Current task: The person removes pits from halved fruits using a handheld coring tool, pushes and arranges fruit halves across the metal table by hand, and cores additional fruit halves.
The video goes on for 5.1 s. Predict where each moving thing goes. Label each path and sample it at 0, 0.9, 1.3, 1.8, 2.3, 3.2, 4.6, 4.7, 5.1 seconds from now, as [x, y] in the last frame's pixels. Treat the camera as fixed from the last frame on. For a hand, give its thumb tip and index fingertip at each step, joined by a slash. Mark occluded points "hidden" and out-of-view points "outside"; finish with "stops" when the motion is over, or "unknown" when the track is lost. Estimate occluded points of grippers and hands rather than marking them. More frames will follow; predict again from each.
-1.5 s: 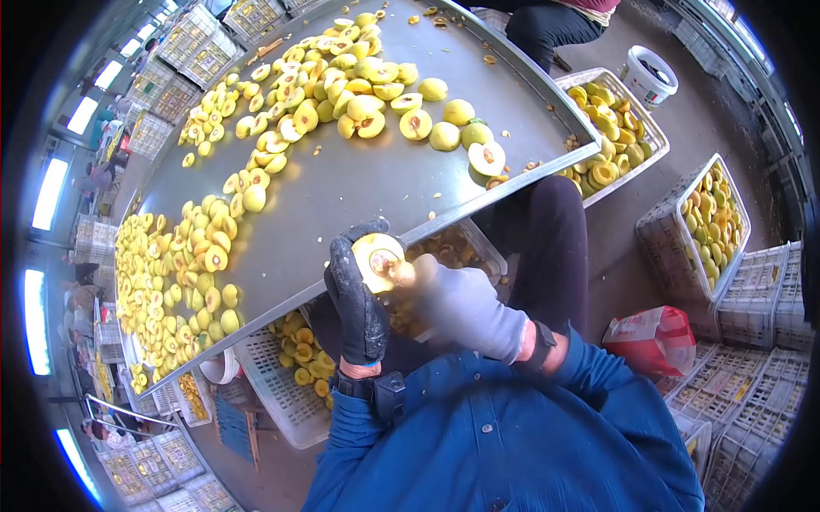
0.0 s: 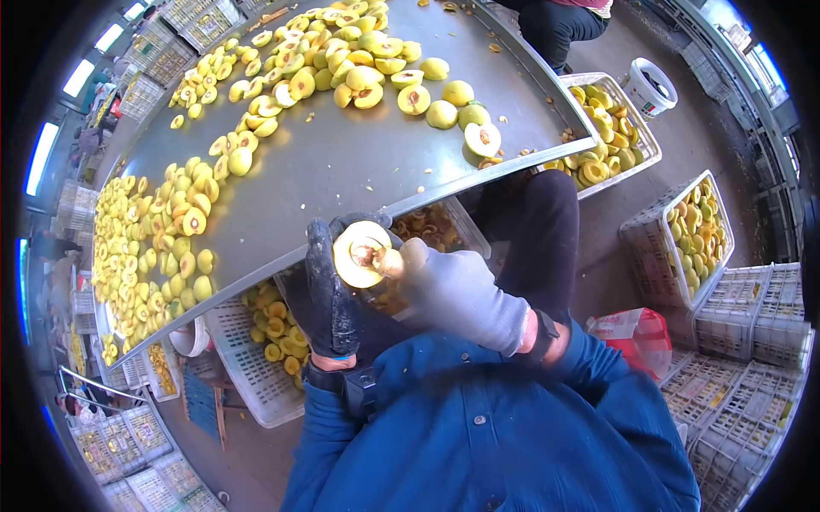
wooden-handled coring tool: [386, 261] [411, 260] [402, 281] [393, 272] [441, 238] [545, 176] [411, 258] [409, 258] [426, 248]
yellow peach half: [361, 253] [391, 232] [393, 255] [348, 244] hidden hidden hidden hidden hidden
yellow peach half: [482, 140] [482, 140] [482, 140] [482, 140] [482, 140] [483, 160] [391, 250] [389, 250] [376, 223]
left hand: [348, 254]/[325, 221] [380, 230]/[397, 213] [365, 227]/[404, 232] [299, 233]/[343, 213] [228, 317]/[219, 310] [492, 162]/[481, 130] [354, 219]/[386, 217] [354, 215]/[386, 220] [338, 214]/[367, 188]
right hand: [406, 282]/[413, 267] [409, 293]/[411, 284] [412, 307]/[412, 293] [393, 290]/[396, 275] [436, 254]/[447, 244] [527, 183]/[538, 175] [439, 275]/[439, 263] [435, 282]/[438, 264] [410, 272]/[412, 255]

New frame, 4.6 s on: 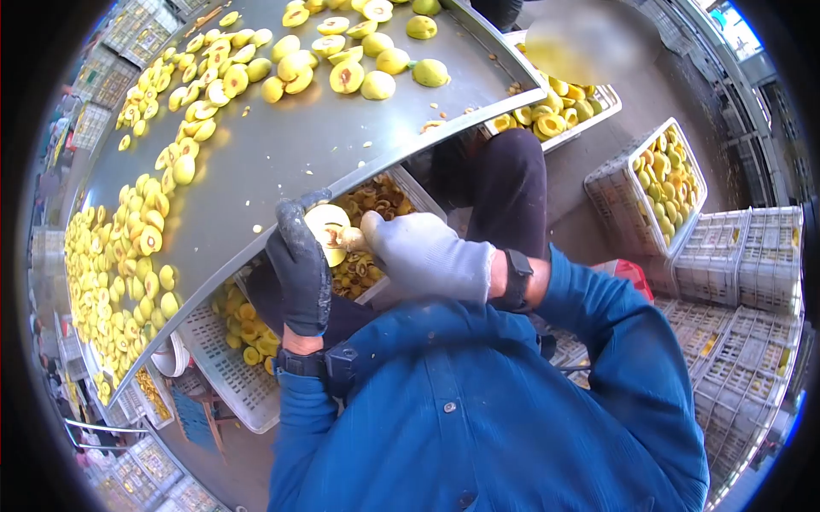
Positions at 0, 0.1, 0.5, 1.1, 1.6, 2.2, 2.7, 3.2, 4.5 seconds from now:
wooden-handled coring tool: [351, 238] [350, 238] [362, 225] [341, 201] [338, 212] [343, 226] [355, 199] [351, 174] [325, 248]
yellow peach half: [327, 233] [327, 234] [302, 209] [315, 223] [300, 220] [322, 213] [326, 211] [313, 217] [298, 242]
left hand: [282, 207]/[319, 199] [284, 203]/[322, 202] [260, 206]/[291, 173] [290, 207]/[304, 184] [308, 213]/[316, 199] [329, 223]/[329, 199] [322, 218]/[327, 196] [287, 216]/[300, 187] [245, 250]/[283, 223]
right hand: [383, 252]/[382, 239] [382, 259]/[383, 240] [347, 253]/[350, 235] [330, 235]/[327, 193] [335, 241]/[330, 190] [343, 247]/[337, 200] [343, 232]/[342, 192] [329, 206]/[333, 196] [345, 269]/[346, 253]

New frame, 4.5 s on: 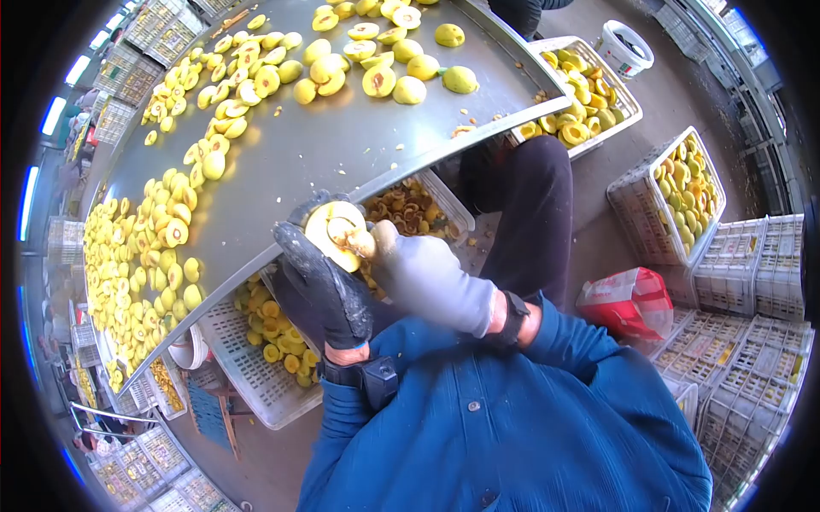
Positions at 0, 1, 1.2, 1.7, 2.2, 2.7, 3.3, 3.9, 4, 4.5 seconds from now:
wooden-handled coring tool: [360, 242] [374, 233] [378, 235] [372, 248] [393, 239] [326, 240] [359, 267] [408, 240] [414, 236] [424, 231]
yellow peach half: [336, 234] [356, 212] [363, 210] [358, 218] [294, 258] [299, 269] [291, 326] hidden hidden hidden
yellow peach half: [305, 91] [305, 91] [305, 91] [305, 91] [305, 91] [305, 91] [305, 91] [305, 91] [305, 91] [298, 118]
left hand: [284, 238]/[321, 216] [312, 178]/[353, 181] [322, 174]/[364, 181] [315, 192]/[360, 194] [262, 263]/[289, 238] [305, 278]/[291, 243] [262, 336]/[269, 311] [249, 212]/[223, 196] [282, 145]/[256, 121] [299, 117]/[288, 107]
right hand: [379, 264]/[381, 248] [384, 265]/[380, 240] [391, 271]/[382, 251] [384, 283]/[382, 280] [397, 249]/[401, 242] [327, 250]/[344, 271] [359, 292]/[361, 285] [402, 257]/[404, 253] [407, 255]/[410, 251] [417, 244]/[418, 241]

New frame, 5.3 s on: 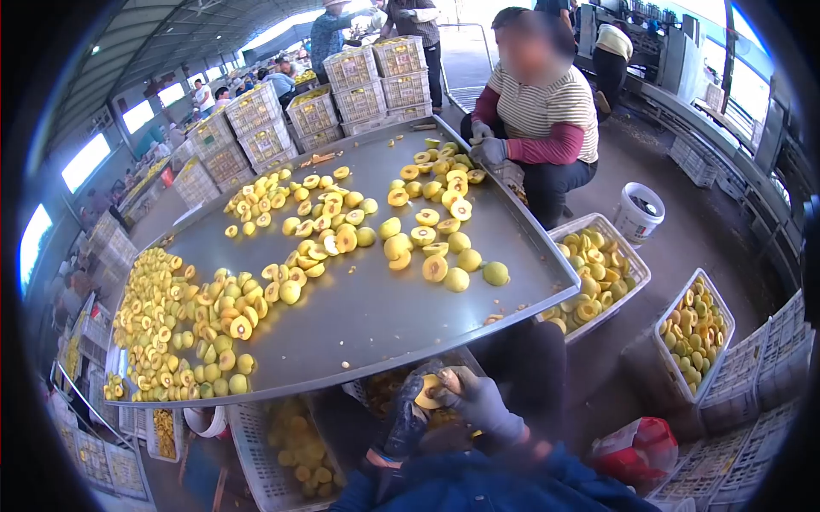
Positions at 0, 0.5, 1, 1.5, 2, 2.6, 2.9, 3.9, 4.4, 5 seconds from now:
wooden-handled coring tool: [450, 380] [446, 379] [438, 375] [405, 374] [402, 385] [411, 391] [413, 402] [412, 401] [395, 400] [440, 390]
yellow peach half: [429, 392] [425, 391] [415, 383] [365, 365] [388, 377] [399, 383] [394, 388] [405, 377] [394, 382] [308, 411]
left hand: [433, 391]/[437, 368] [425, 395]/[432, 373] [414, 384]/[413, 366] [366, 361]/[362, 339] [374, 367]/[373, 344] [376, 358]/[392, 345] [372, 376]/[383, 361] [386, 356]/[407, 349] [432, 370]/[422, 342] [285, 408]/[302, 392]
right hand: [437, 391]/[443, 375] [433, 392]/[444, 373] [426, 383]/[431, 371] [399, 386]/[403, 371] [410, 403]/[417, 395] [421, 411]/[424, 398] [411, 419]/[413, 411] [408, 424]/[401, 412] [410, 418]/[409, 409] [443, 403]/[448, 395]

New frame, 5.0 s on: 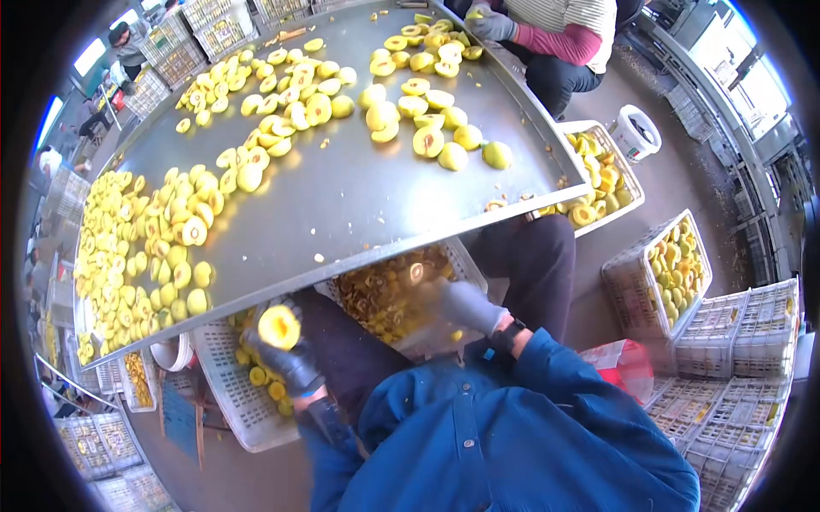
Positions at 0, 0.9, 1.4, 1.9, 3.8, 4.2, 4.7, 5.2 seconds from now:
wooden-handled coring tool: [428, 287] [434, 290] [396, 262] [399, 274] hidden [445, 246] [465, 267] [465, 254]
yellow peach half: [381, 116] [364, 130] [368, 248] [392, 256] hidden hidden hidden hidden
yellow peach half: [386, 132] [381, 141] [383, 165] [383, 165] [383, 165] [403, 164] [443, 283] [449, 264]
left hand: [251, 328]/[270, 302] [374, 127]/[366, 118] [328, 239]/[360, 218] [348, 249]/[381, 225] unknown
right hand: [432, 302]/[437, 292] [436, 299]/[439, 291] [405, 283]/[417, 270] [418, 329]/[418, 282] unknown

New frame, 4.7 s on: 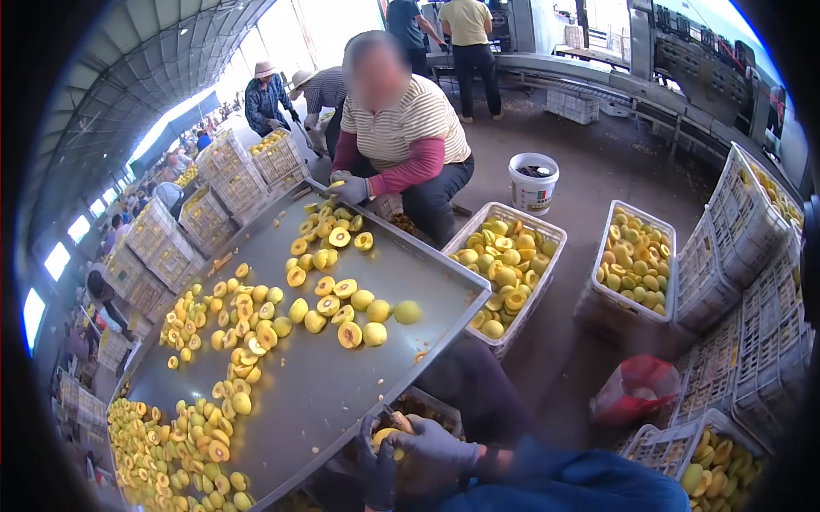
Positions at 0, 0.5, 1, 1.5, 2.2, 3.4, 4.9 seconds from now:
wooden-handled coring tool: [401, 422] [382, 422] [368, 425] [364, 438] [375, 450] [359, 456] [420, 453]
yellow peach half: [387, 442] [358, 440] [337, 419] [340, 425] [344, 447] [282, 491] hidden
left hand: [386, 439]/[371, 420] [363, 429]/[342, 411] [308, 421]/[335, 402] [311, 422]/[339, 409] [313, 429]/[355, 431] [292, 486]/[274, 480] [254, 399]/[234, 392]
right hand: [392, 435]/[391, 428] [371, 438]/[379, 427] [379, 433]/[380, 426] [371, 457]/[369, 448] [380, 467]/[386, 465] [364, 468]/[357, 455] [417, 462]/[417, 453]

